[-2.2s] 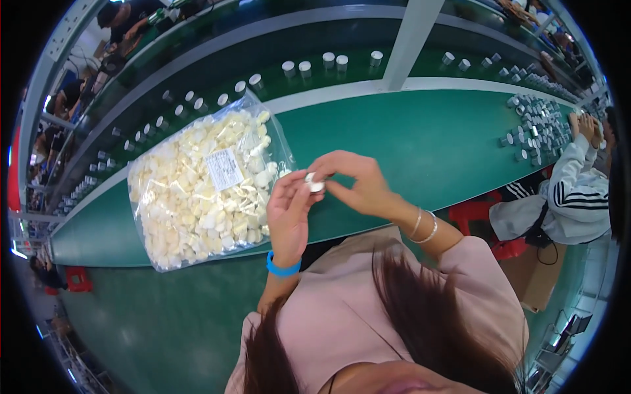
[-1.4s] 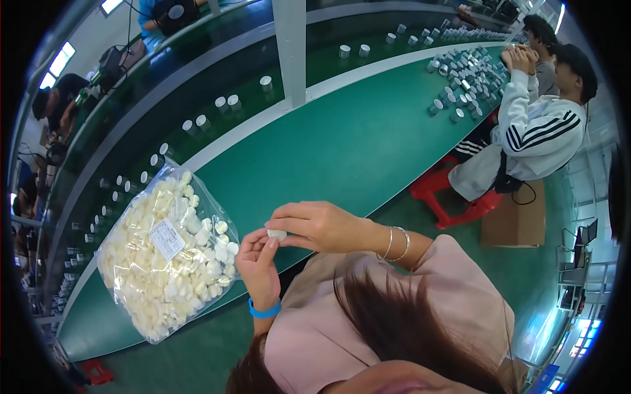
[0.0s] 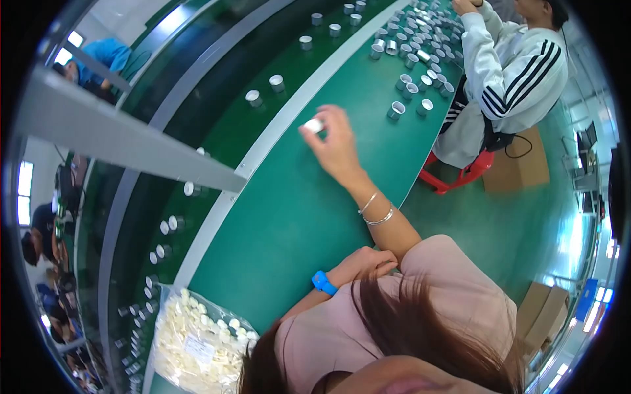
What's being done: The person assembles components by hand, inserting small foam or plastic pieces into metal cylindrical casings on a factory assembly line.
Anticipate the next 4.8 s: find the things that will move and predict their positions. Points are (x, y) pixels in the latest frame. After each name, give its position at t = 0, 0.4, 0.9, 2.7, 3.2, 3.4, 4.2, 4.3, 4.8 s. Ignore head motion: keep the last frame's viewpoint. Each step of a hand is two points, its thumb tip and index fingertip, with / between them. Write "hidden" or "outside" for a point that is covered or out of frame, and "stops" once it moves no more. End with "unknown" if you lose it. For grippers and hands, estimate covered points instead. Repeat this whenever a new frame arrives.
white plastic insert: (314, 126) (375, 122) (369, 116) (276, 239) (248, 353) (243, 360) (249, 359) stops
silver cylindrical casing: (395, 110) (395, 110) (389, 103) (272, 252) (244, 344) (241, 350) (248, 353) (246, 359) (245, 364)
left hand: (393, 266)/(392, 264) (396, 270)/(394, 268) (395, 263)/(393, 262) (262, 247)/(267, 227) (226, 337)/(236, 317) (227, 345)/(232, 326) (238, 353)/(241, 326) (238, 353)/(241, 326) (240, 357)/(239, 331)
right hand: (306, 132)/(320, 123) (365, 119)/(380, 117) (358, 115)/(374, 113) (285, 230)/(276, 227) (262, 345)/(241, 340) (258, 351)/(237, 347) (261, 361)/(241, 355) (259, 358)/(243, 352) (257, 358)/(248, 360)

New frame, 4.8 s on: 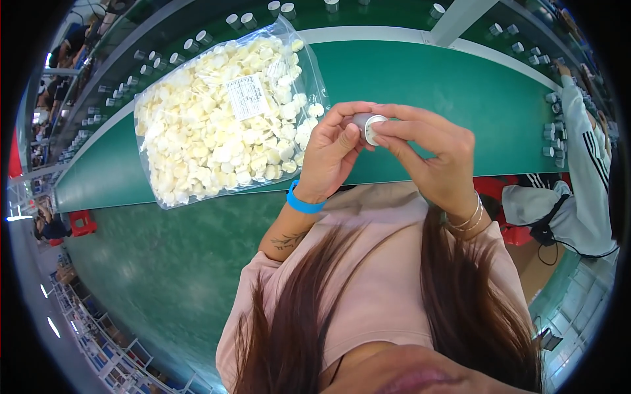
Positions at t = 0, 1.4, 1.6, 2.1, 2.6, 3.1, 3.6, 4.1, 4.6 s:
white plastic insert: (377, 129) (362, 134) (361, 132) (366, 124) (375, 1) outside stops
silver cylindrical casing: (369, 127) (361, 134) (361, 131) (366, 124) (375, 3) outside stops
white plastic insert: hidden hidden hidden hidden hidden hidden (320, 111) (370, 111) (376, 93)
left hand: (349, 122)/(367, 104) (346, 120)/(366, 105) (347, 117)/(368, 102) (362, 118)/(368, 101) (353, 117)/(348, 97) (363, 121)/(366, 109) (341, 134)/(341, 135) (362, 113)/(360, 100) (369, 95)/(364, 84)
right hand: (384, 137)/(384, 126) (372, 140)/(369, 122) (371, 138)/(366, 110) (373, 134)/(369, 110) (375, 16)/(378, 2) (385, 28)/(384, 9) (322, 115)/(318, 106) (382, 124)/(378, 118) (385, 102)/(385, 82)

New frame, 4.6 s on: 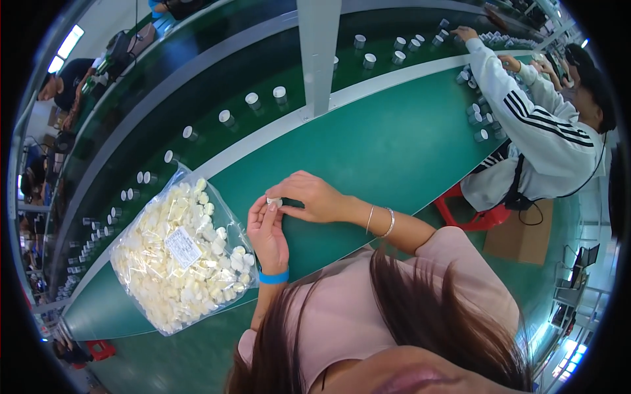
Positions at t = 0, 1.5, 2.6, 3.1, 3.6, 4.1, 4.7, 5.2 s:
white plastic insert: (274, 202) (273, 208) (279, 236) (307, 210) (300, 224) (281, 276) (282, 277) (287, 286)
silver cylindrical casing: hidden hidden (260, 209) (260, 209) (258, 228) (268, 284) (267, 292) (272, 300)
left hand: (271, 206)/(265, 196) (270, 211)/(264, 201) (276, 242)/(272, 230) (276, 220)/(268, 205) (276, 230)/(263, 212) (279, 279)/(276, 258) (281, 283)/(279, 261) (285, 294)/(286, 270)
right hand: (285, 207)/(274, 192) (420, 84)/(424, 76) (291, 244)/(278, 230) (314, 219)/(304, 202) (306, 232)/(301, 218) (292, 282)/(281, 280) (294, 288)/(281, 283) (296, 291)/(289, 295)

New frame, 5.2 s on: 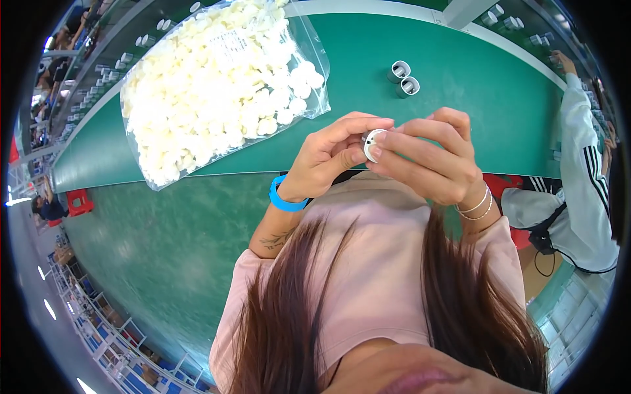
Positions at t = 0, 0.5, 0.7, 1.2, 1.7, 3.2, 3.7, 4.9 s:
white plastic insert: (377, 145) (380, 147) (374, 147) (377, 145) (367, 148) (365, 149) (357, 144) (358, 143)
silver cylindrical casing: (372, 144) (374, 147) (371, 147) (372, 145) (362, 149) (359, 149) (356, 144) (356, 145)
left hand: (367, 154)/(386, 123) (369, 156)/(388, 123) (363, 153)/(381, 120) (362, 151)/(376, 121) (355, 154)/(366, 118) (357, 156)/(364, 117) (351, 157)/(357, 108) (360, 136)/(370, 124)
right hand: (381, 159)/(380, 155) (384, 168)/(388, 156) (384, 171)/(385, 157) (386, 154)/(385, 144) (381, 158)/(378, 149) (385, 156)/(379, 149) (373, 168)/(367, 140) (371, 150)/(363, 125)

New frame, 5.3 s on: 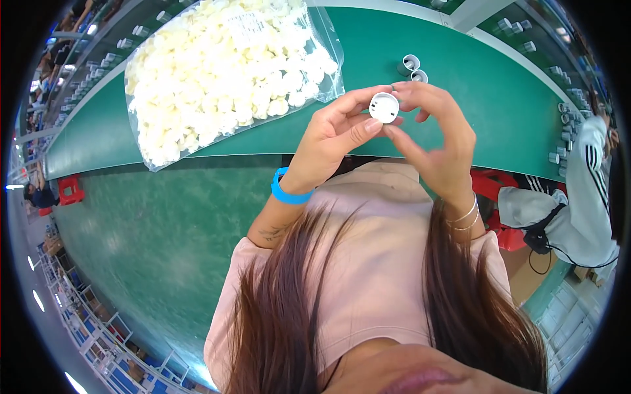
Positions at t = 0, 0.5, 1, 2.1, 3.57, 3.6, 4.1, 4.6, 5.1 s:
white plastic insert: (385, 107) (390, 114) (389, 89) outside hidden hidden hidden hidden hidden
silver cylindrical casing: (385, 107) (389, 114) (386, 91) outside hidden hidden hidden hidden hidden
silver cylindrical casing: (409, 64) (409, 64) (409, 64) (409, 64) (345, 87) (347, 89) (365, 105) (356, 107) (369, 122)
white plastic insert: hidden hidden hidden hidden (384, 57) (389, 63) (393, 101) (385, 103) (389, 112)
left hand: (380, 122)/(391, 91) (387, 131)/(390, 92) (375, 109)/(362, 67) (379, 78)/(382, 59) (335, 98)/(343, 71) (336, 100)/(344, 72) (359, 118)/(359, 86) (354, 125)/(350, 90) (364, 137)/(360, 99)
right hand: (392, 128)/(399, 99) (400, 132)/(396, 110) (394, 103)/(392, 90) (428, 18)/(422, 5) (385, 58)/(379, 46) (390, 62)/(383, 49) (399, 114)/(399, 98) (386, 114)/(394, 96) (396, 123)/(401, 99)

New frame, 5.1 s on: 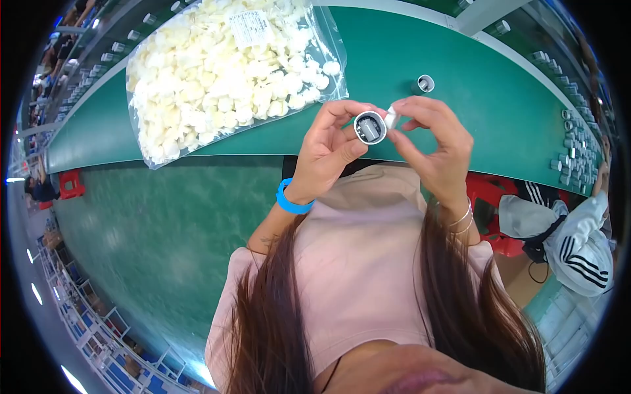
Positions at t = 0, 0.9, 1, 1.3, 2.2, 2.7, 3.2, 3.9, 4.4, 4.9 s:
silver cylindrical casing: (370, 128) (372, 137) (372, 139) (377, 148) (369, 143) (371, 129) (371, 124) (372, 114) (367, 114) (399, 57)
white plastic insert: (390, 118) (380, 139) (380, 140) (383, 149) (374, 143) (372, 130) (372, 125) (373, 116) (368, 115) (403, 59)
left hand: (364, 144)/(362, 105) (371, 153)/(376, 115) (371, 152)/(376, 115) (372, 162)/(383, 124) (365, 154)/(377, 122) (364, 134)/(375, 102) (366, 122)/(364, 112) (367, 117)/(361, 103) (372, 112)/(361, 99) (363, 96)/(359, 65)
right hand: (397, 129)/(402, 105) (387, 160)/(384, 142) (388, 159)/(384, 142) (389, 163)/(386, 158) (385, 165)/(386, 153) (375, 138)/(377, 113) (375, 138)/(380, 123) (378, 130)/(377, 104) (377, 126)/(376, 94) (401, 73)/(404, 42)

